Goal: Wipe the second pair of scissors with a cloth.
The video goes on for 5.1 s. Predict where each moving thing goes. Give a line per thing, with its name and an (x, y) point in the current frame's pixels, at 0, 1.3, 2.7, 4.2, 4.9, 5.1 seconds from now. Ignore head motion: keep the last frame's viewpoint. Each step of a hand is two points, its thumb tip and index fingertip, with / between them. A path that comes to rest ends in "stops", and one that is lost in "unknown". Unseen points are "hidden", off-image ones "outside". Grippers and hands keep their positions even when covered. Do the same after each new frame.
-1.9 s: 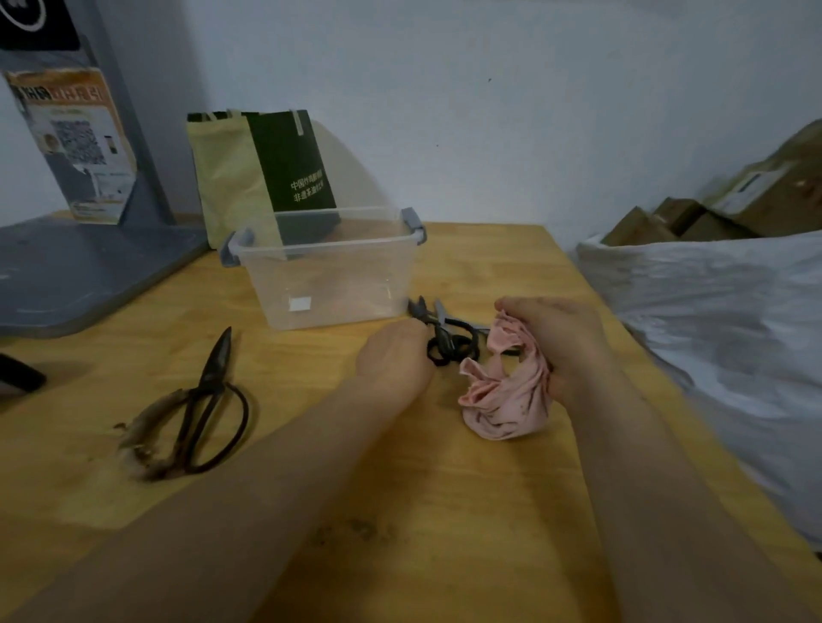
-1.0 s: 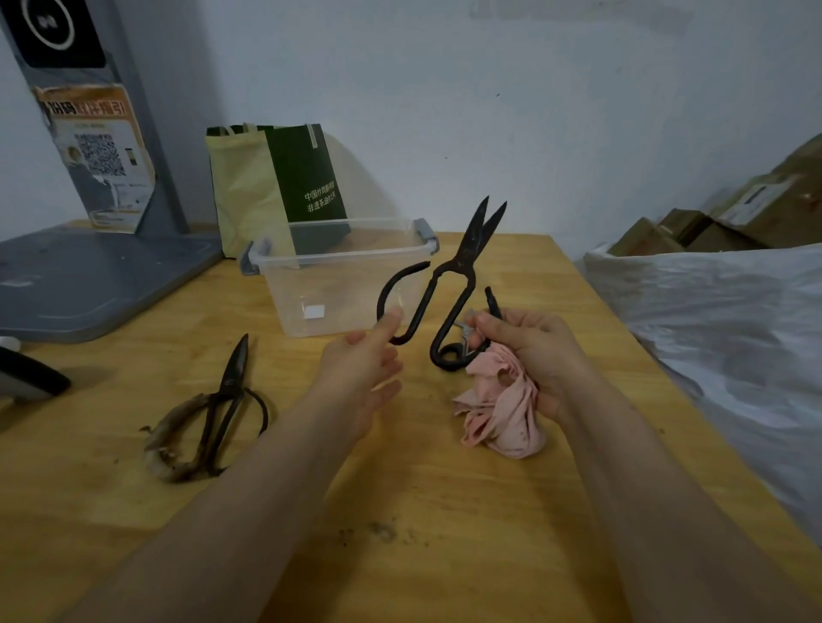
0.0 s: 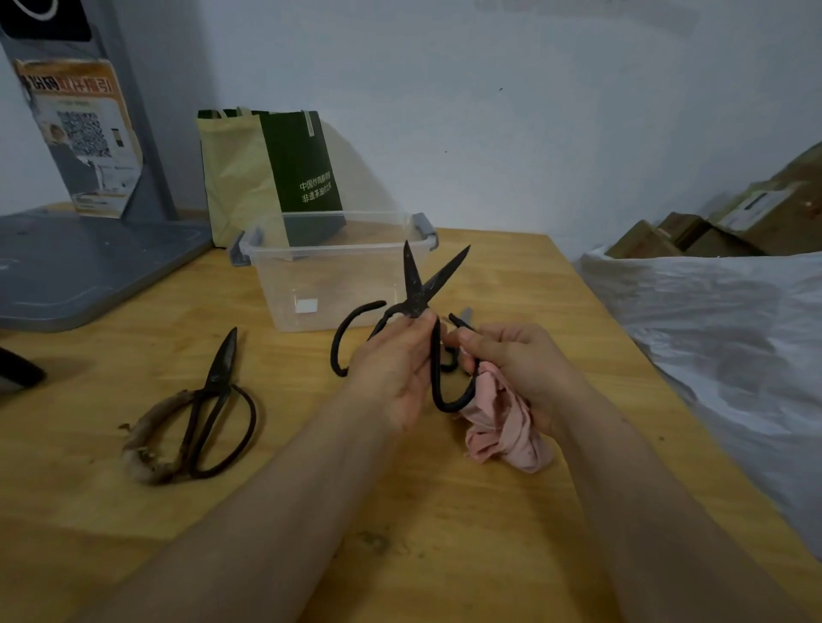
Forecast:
large black iron scissors: (416, 307) (428, 360) (419, 370) stops
pink cloth: (502, 420) (519, 333) (454, 394) (481, 398) (469, 406) (469, 404)
left hand: (438, 320)/(445, 317) (434, 382)/(429, 349) (432, 382)/(436, 369) (430, 388)/(430, 371) stops
right hand: (454, 335)/(440, 345) (502, 305)/(512, 259) (402, 360)/(403, 359) (435, 353)/(438, 353) (411, 367)/(414, 365) (417, 353)/(423, 357)

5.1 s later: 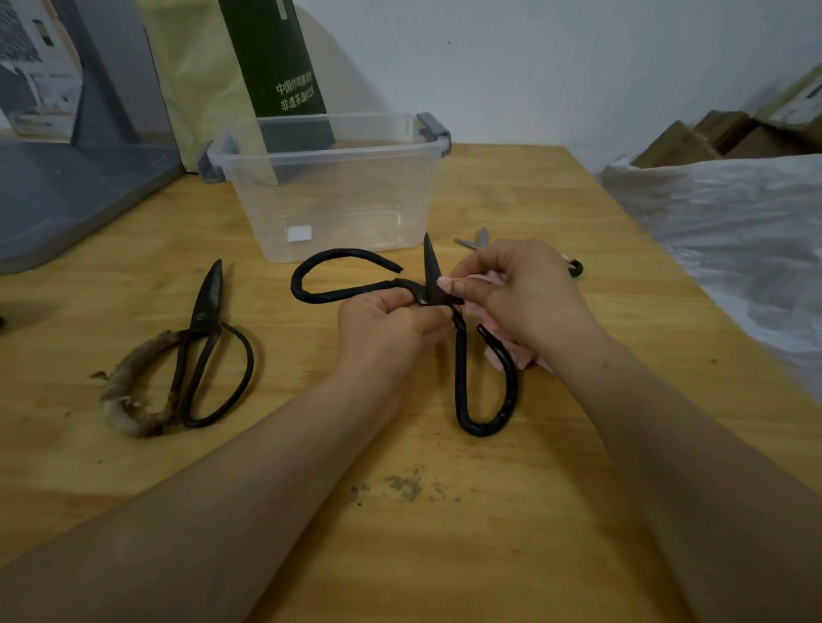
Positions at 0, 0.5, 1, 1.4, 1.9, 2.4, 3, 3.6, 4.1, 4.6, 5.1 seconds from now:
right hand: (436, 275)/(443, 280) (449, 272)/(443, 274) (449, 289)/(443, 291) (442, 282)/(430, 284) (440, 287)/(438, 287) (440, 286)/(437, 289) (457, 305)/(448, 277) (480, 260)/(485, 234) (453, 298)/(443, 281) (444, 290)/(436, 289) (436, 294)/(427, 285)

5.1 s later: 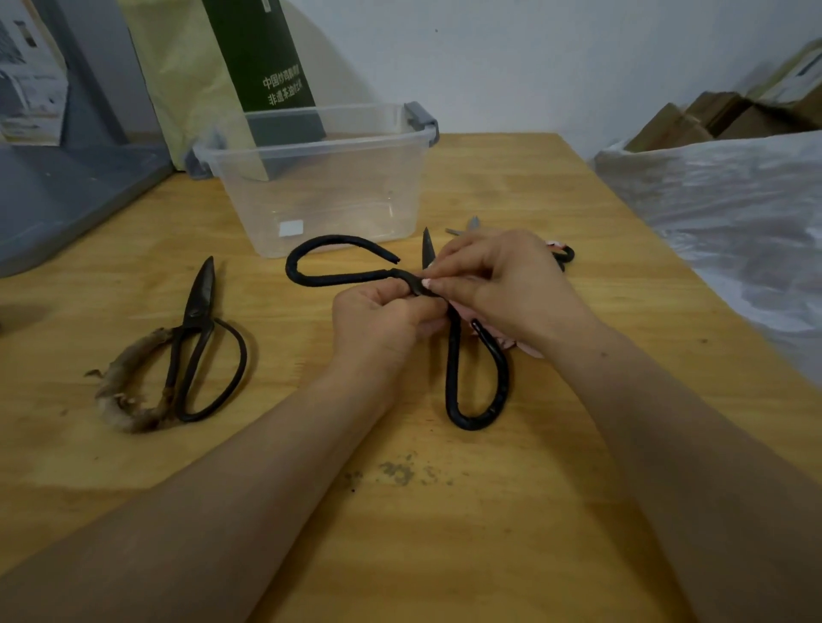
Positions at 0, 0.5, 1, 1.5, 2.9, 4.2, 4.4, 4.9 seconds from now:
pink cloth: (488, 328) (482, 326) (484, 323) (489, 325) (485, 324) (484, 321) (497, 309) (495, 324)
right hand: (426, 284)/(416, 276) (441, 272)/(428, 271) (445, 265)/(436, 271) (448, 274)/(436, 273) (438, 274)/(431, 275) (433, 270)/(426, 272) (467, 243)/(460, 243) (443, 284)/(436, 277)

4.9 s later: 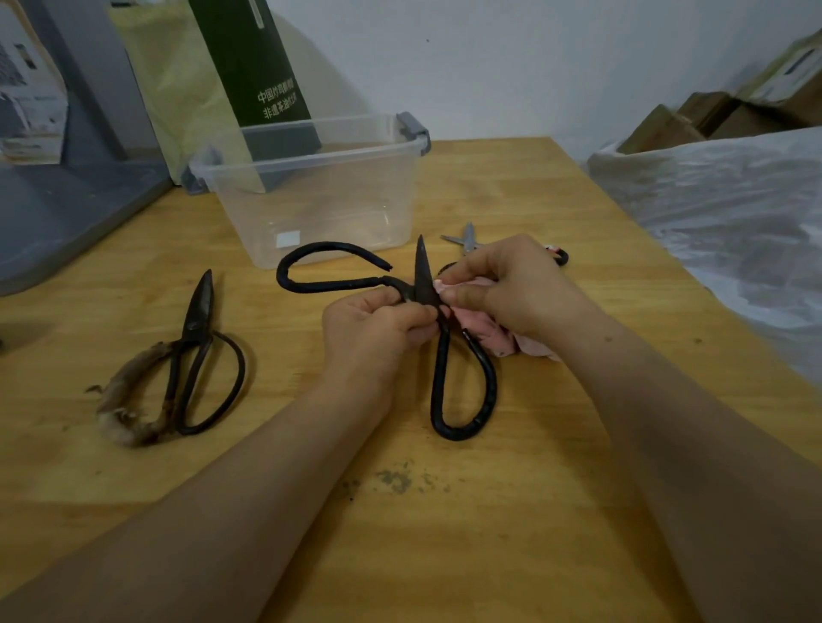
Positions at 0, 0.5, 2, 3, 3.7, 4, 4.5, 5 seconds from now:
pink cloth: (489, 329) (487, 330) (517, 328) (519, 327) (509, 328) (541, 326) (554, 293) (514, 334)
left hand: (434, 314)/(434, 302) (429, 313)/(424, 303) (425, 300)/(421, 291) (417, 298)/(410, 290) (419, 295)/(415, 290) (416, 295)/(401, 287) (410, 298)/(399, 293) (416, 298)/(418, 295)
right hand: (436, 290)/(430, 284) (427, 281)/(421, 278) (465, 300)/(474, 296) (462, 293)/(473, 290) (441, 290)/(449, 289) (474, 295)/(486, 291) (509, 223)/(514, 227) (445, 313)/(436, 296)

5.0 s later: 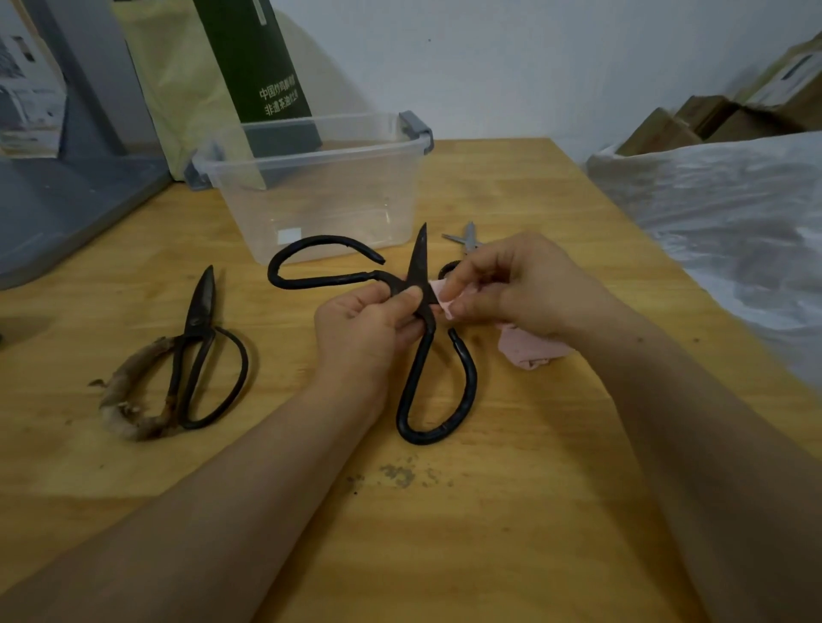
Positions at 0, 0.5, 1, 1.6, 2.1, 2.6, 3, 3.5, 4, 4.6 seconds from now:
large black iron scissors: (416, 290) (416, 288) (415, 288) (410, 285) (419, 286) (426, 293) (422, 291) (420, 292) (394, 285) (412, 287)
pink cloth: (516, 333) (494, 324) (499, 325) (501, 320) (510, 301) (506, 326) (500, 329) (507, 330) (572, 316) (493, 323)
left hand: (420, 296)/(422, 293) (423, 293)/(416, 286) (420, 294)/(416, 288) (414, 291)/(402, 287) (421, 292)/(424, 292) (429, 298)/(419, 289) (427, 300)/(422, 293) (427, 298)/(418, 288) (403, 290)/(391, 284) (421, 295)/(427, 298)
right hand: (448, 311)/(439, 295) (431, 284)/(438, 281) (443, 300)/(441, 284) (453, 278)/(451, 275) (474, 228)/(465, 229) (443, 286)/(442, 300) (436, 285)/(436, 302) (441, 289)/(441, 296) (512, 267)/(519, 286) (432, 301)/(426, 287)

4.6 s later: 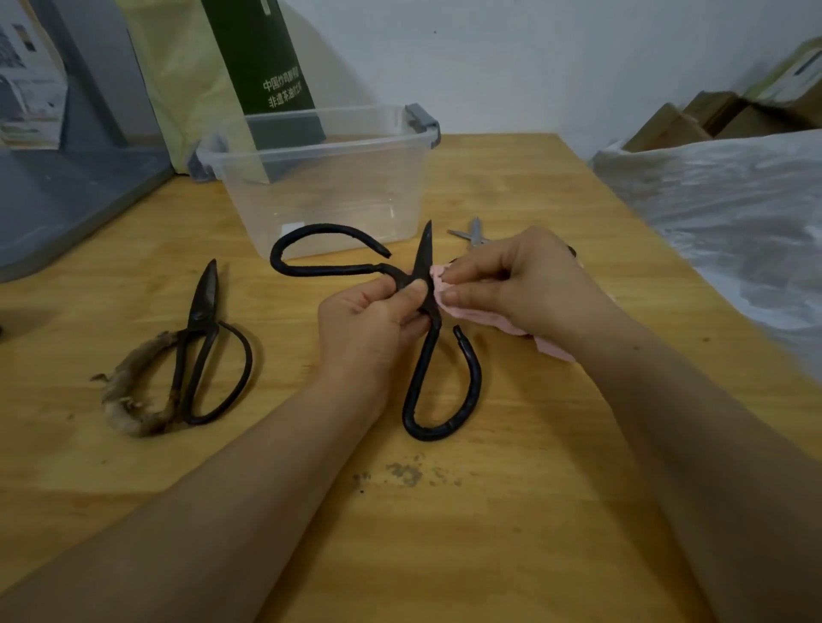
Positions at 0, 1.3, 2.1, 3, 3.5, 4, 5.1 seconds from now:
large black iron scissors: (420, 283) (411, 284) (420, 283) (416, 282) (433, 287) (438, 289) (445, 284)
pink cloth: (501, 320) (541, 311) (549, 287) (495, 306) (566, 261) (554, 254) (511, 314)
left hand: (428, 290)/(435, 294) (414, 290)/(411, 287) (418, 285)/(412, 281) (418, 283)/(422, 285) (431, 290)/(438, 289) (439, 292)/(445, 289) (446, 289)/(452, 273)
right hand: (439, 297)/(433, 283) (481, 260)/(475, 279) (495, 198)/(486, 225) (435, 250)/(437, 253) (557, 152)/(565, 142) (550, 168)/(541, 180) (448, 244)/(455, 275)

